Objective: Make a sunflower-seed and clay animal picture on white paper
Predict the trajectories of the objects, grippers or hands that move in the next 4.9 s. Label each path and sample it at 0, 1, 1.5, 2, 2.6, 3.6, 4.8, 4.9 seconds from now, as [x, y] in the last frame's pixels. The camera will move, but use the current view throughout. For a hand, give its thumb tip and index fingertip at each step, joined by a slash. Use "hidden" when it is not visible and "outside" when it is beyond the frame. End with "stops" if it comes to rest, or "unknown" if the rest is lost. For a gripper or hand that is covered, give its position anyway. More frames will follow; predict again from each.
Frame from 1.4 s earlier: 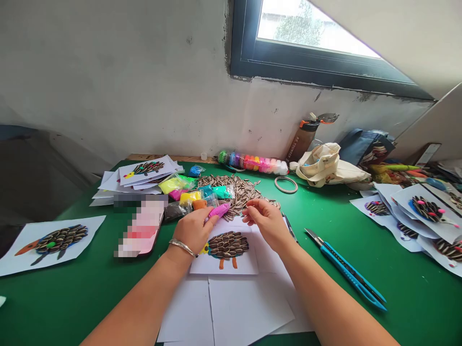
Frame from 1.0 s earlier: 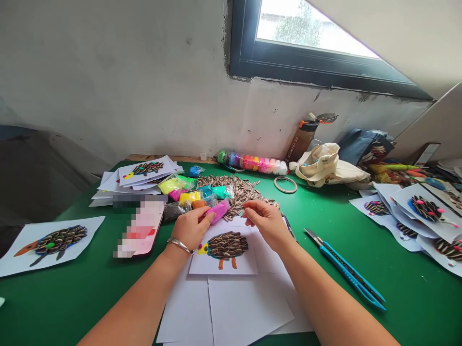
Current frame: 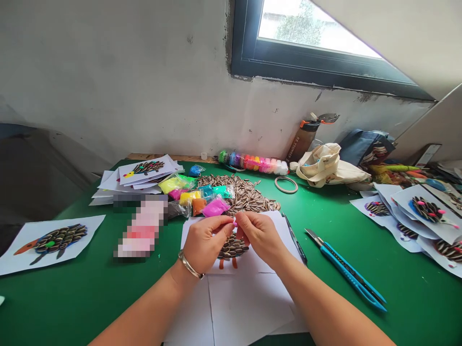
small magenta clay ball: [235, 220] [233, 231] [231, 228] [230, 225] [231, 226] [231, 226] hidden hidden
left hand: [233, 225]/[237, 222] [236, 224]/[234, 229] [237, 226]/[234, 233] [237, 227]/[233, 235] [237, 226]/[234, 234] [237, 226]/[232, 234] [233, 231]/[233, 233] [233, 229]/[233, 225]
right hand: [236, 215]/[236, 232] [237, 226]/[230, 230] [236, 230]/[229, 232] [235, 232]/[229, 230] [236, 230]/[231, 231] [236, 231]/[230, 232] [242, 228]/[235, 230] [242, 226]/[232, 224]

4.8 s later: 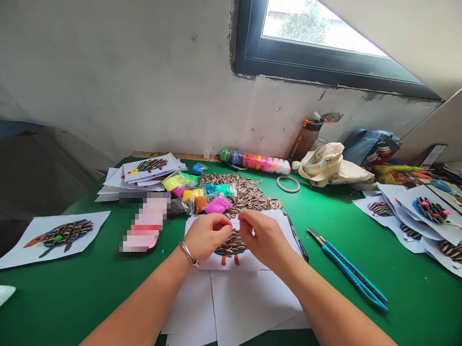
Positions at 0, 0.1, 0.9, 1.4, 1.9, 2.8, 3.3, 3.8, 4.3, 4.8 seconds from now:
left hand: [235, 228]/[235, 230] [235, 226]/[236, 222] [234, 218]/[227, 227] [233, 218]/[226, 225] [232, 216]/[228, 221] [231, 214]/[227, 222] [234, 219]/[228, 223] [232, 215]/[225, 224] [218, 222]/[217, 228] [219, 225]/[218, 228]
right hand: [245, 226]/[237, 227] [244, 223]/[235, 221] [240, 220]/[243, 226] [243, 217]/[242, 221] [244, 215]/[241, 217] [244, 218]/[240, 225] [246, 216]/[242, 218] [244, 218]/[239, 220] [245, 239]/[237, 241] [239, 245]/[236, 259]

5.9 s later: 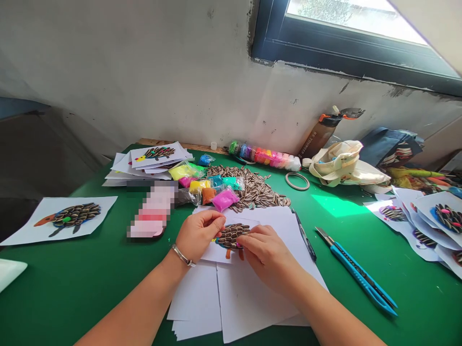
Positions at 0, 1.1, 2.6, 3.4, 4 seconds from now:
right hand: [247, 245]/[243, 256] [244, 241]/[243, 254] [249, 247]/[241, 258] [241, 242]/[236, 247] [245, 242]/[242, 255]

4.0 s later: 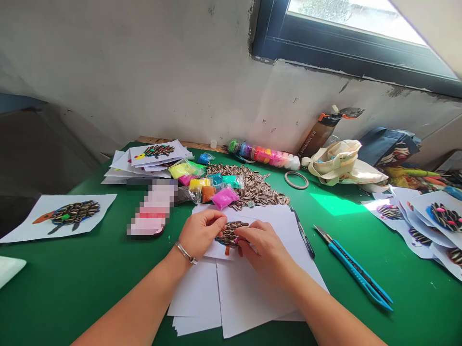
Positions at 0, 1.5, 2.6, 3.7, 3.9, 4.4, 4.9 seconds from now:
left hand: [229, 219]/[228, 221] [224, 215]/[225, 211] [221, 219]/[226, 218] [217, 216]/[222, 216] [214, 214]/[219, 215] [214, 216]/[220, 219] [220, 211]/[219, 200]
right hand: [245, 240]/[241, 253] [254, 227]/[248, 227] [254, 232]/[244, 234] [254, 208]/[245, 210] [244, 192]/[238, 196] [236, 183]/[232, 181] [246, 182]/[245, 180]

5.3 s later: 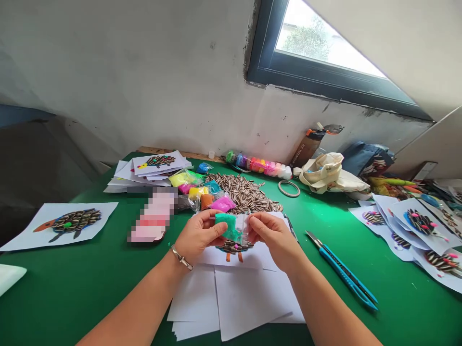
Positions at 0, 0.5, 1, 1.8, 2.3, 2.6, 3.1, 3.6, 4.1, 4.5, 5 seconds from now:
bag of teal-green clay: [230, 228] [231, 227] [235, 230] [237, 240] [236, 241] [233, 235] [226, 229] [227, 230] stops
left hand: [231, 223]/[225, 216] [233, 223]/[226, 216] [236, 228]/[233, 219] [242, 239]/[240, 235] [235, 236]/[239, 231] [237, 229]/[236, 227] [234, 222]/[230, 221] [239, 227]/[232, 224] [238, 227]/[231, 226] [241, 228]/[233, 226] [242, 231]/[234, 227]
right hand: [248, 218]/[245, 226] [248, 225]/[251, 234] [252, 225]/[254, 242] [251, 231]/[255, 247] [247, 231]/[252, 245] [245, 232]/[250, 232] [237, 244]/[232, 226] [237, 242]/[235, 239] [235, 240]/[235, 240] stops

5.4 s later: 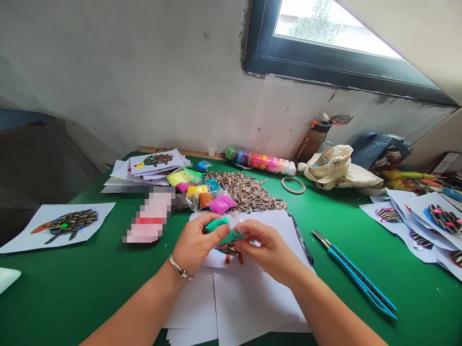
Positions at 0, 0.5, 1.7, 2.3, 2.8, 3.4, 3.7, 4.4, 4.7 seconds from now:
bag of teal-green clay: [223, 231] [229, 238] [210, 221] [208, 192] [206, 197] stops
small teal-green clay piece: hidden hidden [258, 221] [255, 218] [247, 220] hidden hidden hidden hidden
left hand: [235, 227]/[228, 224] [242, 233]/[235, 234] [217, 210]/[214, 213] [213, 189]/[208, 189] [240, 208]/[240, 211] [248, 222]/[249, 226] [248, 220]/[249, 230] [244, 220]/[245, 223] [242, 218]/[243, 226]
right hand: [234, 242]/[232, 240] [246, 251]/[244, 256] [259, 210]/[261, 220] [256, 216]/[253, 213] [251, 220]/[246, 219] [242, 231]/[232, 228] [243, 232]/[233, 230] [246, 229]/[236, 224] [246, 233]/[234, 223]

